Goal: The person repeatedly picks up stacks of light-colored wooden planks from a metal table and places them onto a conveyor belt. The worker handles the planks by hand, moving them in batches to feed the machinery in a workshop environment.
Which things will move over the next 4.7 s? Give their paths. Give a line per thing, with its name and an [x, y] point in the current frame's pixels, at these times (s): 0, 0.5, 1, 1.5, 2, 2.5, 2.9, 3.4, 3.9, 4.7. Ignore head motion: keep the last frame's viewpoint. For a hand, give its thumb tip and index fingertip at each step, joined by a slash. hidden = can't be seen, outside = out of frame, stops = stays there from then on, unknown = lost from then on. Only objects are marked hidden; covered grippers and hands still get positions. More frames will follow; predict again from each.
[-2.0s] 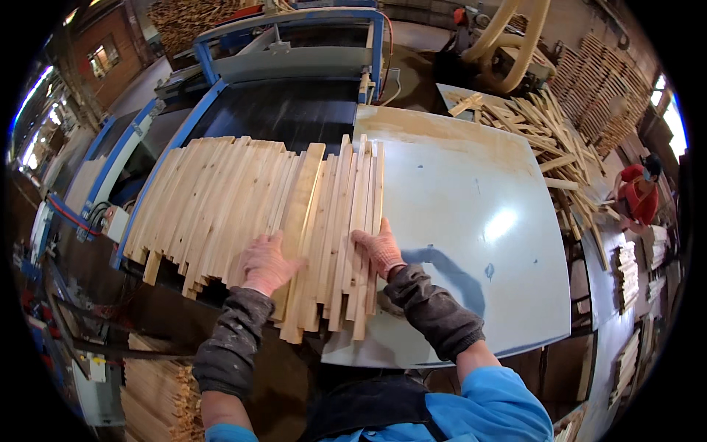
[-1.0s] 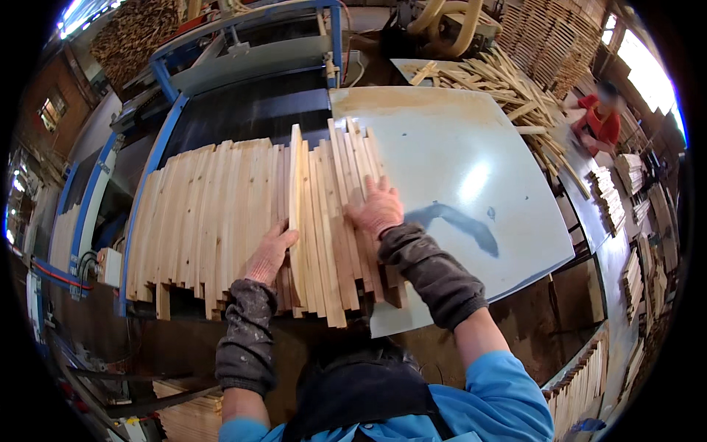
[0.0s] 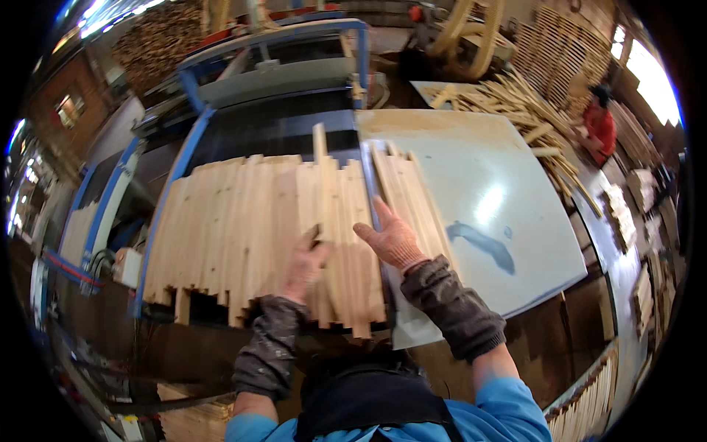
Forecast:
wide pale wooden plank: [324, 210] [325, 231] [301, 240] [392, 307] [508, 418] outside outside outside outside outside
left hand: [331, 244]/[327, 228] [149, 250]/[129, 236] [133, 255]/[114, 244] [257, 331]/[271, 326] [411, 386]/[414, 376] [475, 388]/[475, 380] [526, 360]/[523, 357] [543, 348]/[538, 344] [576, 353]/[568, 349] [594, 315]/[588, 314]
right hand: [360, 227]/[376, 203] [322, 218]/[309, 217] [299, 226]/[291, 230] [382, 321]/[377, 310] [499, 408]/[491, 402] [495, 435]/[487, 432] outside outside outside [584, 380]/[580, 385]

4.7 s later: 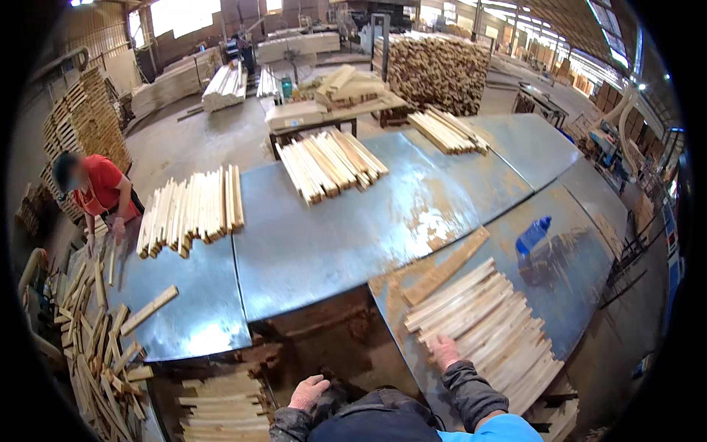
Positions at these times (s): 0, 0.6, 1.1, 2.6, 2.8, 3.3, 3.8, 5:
second batch of pale wooden strips: [329, 164] [329, 164] [329, 164] [309, 189] [305, 211] [296, 263] stops
wide brownish wooden plank: hidden hidden [344, 159] [338, 178] [335, 200] [333, 250] [331, 251] [352, 236]
orange-tinted wooden plank: hidden hidden hidden hidden [306, 223] [294, 274] [294, 277] [322, 242]
left hand: [325, 384]/[319, 379] [282, 341]/[285, 341] [281, 261]/[279, 267] [292, 211]/[277, 209] [283, 242]/[274, 244] [267, 299]/[252, 297] [266, 301]/[245, 295] [339, 276]/[331, 261]
right hand: [427, 342]/[431, 336] [363, 279]/[365, 280] [371, 191]/[383, 189] [354, 187]/[364, 190] [353, 209]/[359, 213] [347, 259]/[365, 260] [332, 281]/[343, 264] [344, 278]/[350, 271]

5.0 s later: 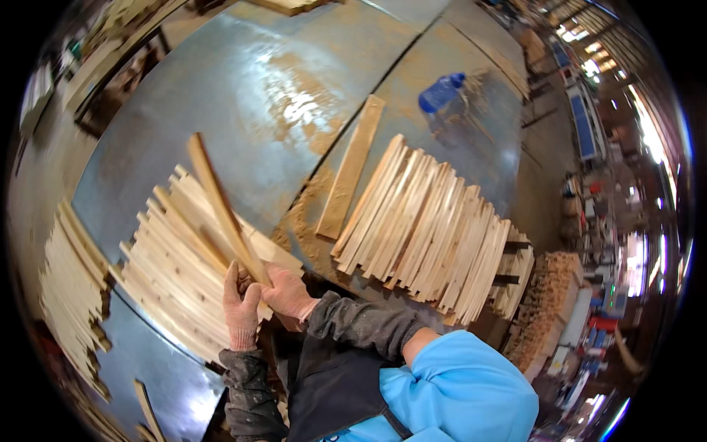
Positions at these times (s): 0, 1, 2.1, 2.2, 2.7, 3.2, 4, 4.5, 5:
wide brownish wooden plank: [235, 227] [335, 189] [363, 203] [360, 203] [349, 199] stops
orange-tinted wooden plank: [199, 234] [199, 234] [199, 234] [199, 234] [199, 234] [197, 254] [247, 412] [258, 436] [258, 434]
left hand: [255, 283]/[231, 261] [235, 318]/[219, 314] [237, 328]/[223, 324] [236, 328]/[223, 324] [193, 339]/[177, 341] [191, 336]/[176, 341] [283, 396]/[282, 391] [325, 411]/[326, 405] [291, 415]/[288, 412]
right hand: [261, 283]/[261, 263] [327, 209]/[343, 203] [353, 220]/[372, 206] [351, 219]/[376, 203] [280, 206]/[286, 182] [243, 284]/[241, 267] [293, 375]/[283, 368] [288, 408]/[278, 400] [284, 403]/[272, 395]

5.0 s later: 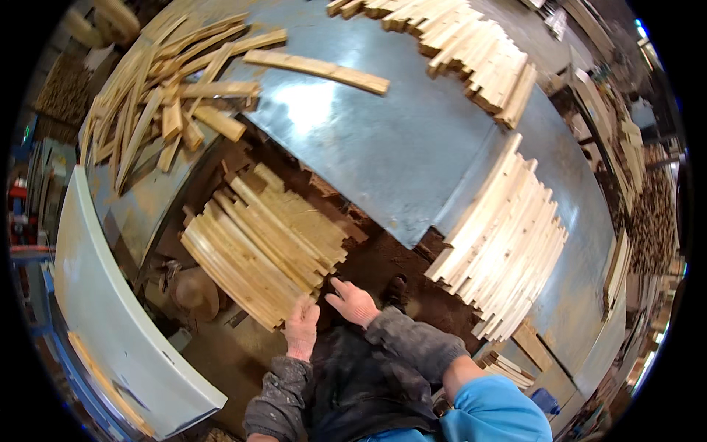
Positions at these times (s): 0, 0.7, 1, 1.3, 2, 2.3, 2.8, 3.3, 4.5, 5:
small bundle of wooden strips: [107, 387] [107, 387] [107, 387] [107, 387] [107, 387] [107, 387] [107, 387] [107, 387] [206, 416] hidden
second batch of pale wooden strips: [506, 243] [498, 245] [512, 243] [518, 245] [498, 193] [468, 159] [403, 192] [338, 259] [237, 434] [221, 439]
left hand: [315, 307]/[308, 296] [444, 201]/[437, 176] [471, 210]/[455, 190] [485, 221]/[473, 202] [465, 215]/[443, 188] [448, 208]/[416, 194] [399, 253]/[363, 258] [299, 313]/[263, 333] outside outside
right hand: [330, 298]/[334, 279] [528, 286]/[533, 284] [530, 283]/[533, 279] [531, 282]/[527, 275] [525, 220]/[512, 207] [498, 151]/[479, 143] [395, 138]/[382, 137] [347, 173]/[334, 168] [242, 361]/[232, 344] [224, 422]/[215, 408]

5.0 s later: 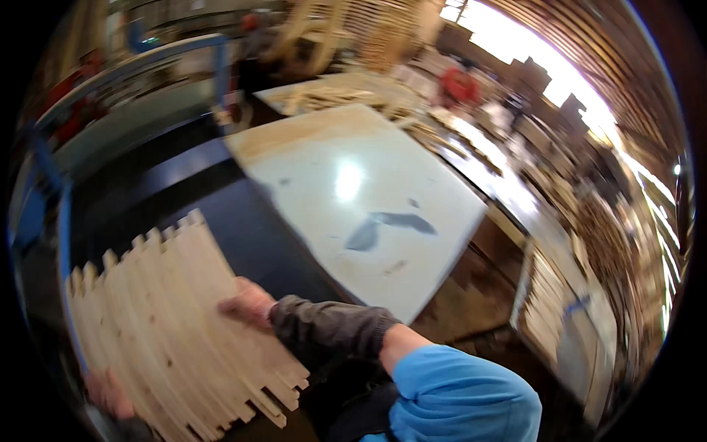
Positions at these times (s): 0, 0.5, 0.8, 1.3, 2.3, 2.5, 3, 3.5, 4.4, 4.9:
second batch of pale wooden strips: [177, 331] [182, 321] [205, 324] [343, 351] stops
left hand: [106, 374]/[90, 374] [103, 355]/[86, 352] [189, 303]/[183, 290] [468, 300]/[468, 295] [518, 257]/[513, 260] [522, 250]/[516, 253] [527, 220]/[523, 223] [493, 173]/[487, 170] [492, 156]/[486, 154] [498, 154]/[487, 146]
right hand: [223, 307]/[222, 293] [223, 325]/[236, 306] [316, 371]/[294, 354] [483, 326]/[470, 323] [524, 277]/[517, 282] [532, 265]/[527, 266] [537, 236]/[532, 242] [526, 201]/[527, 207] [520, 178]/[522, 180] [517, 177]/[521, 181]

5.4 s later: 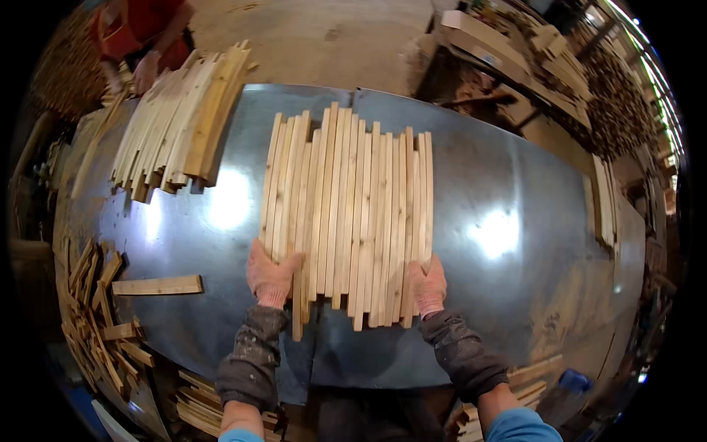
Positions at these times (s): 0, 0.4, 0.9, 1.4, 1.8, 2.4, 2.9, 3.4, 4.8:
third batch of pale wooden strips: [348, 218] [393, 330] [394, 353] [400, 367] [401, 400] outside hidden hidden hidden
left hand: [298, 258]/[259, 243] [335, 364]/[292, 343] [315, 343]/[299, 319] [340, 379]/[332, 345] [338, 427]/[324, 391] outside unknown
right hand: [412, 264]/[427, 254] [440, 362]/[450, 353] [453, 367]/[439, 365] [445, 382]/[437, 374] [451, 403]/[443, 393] outside outside unknown

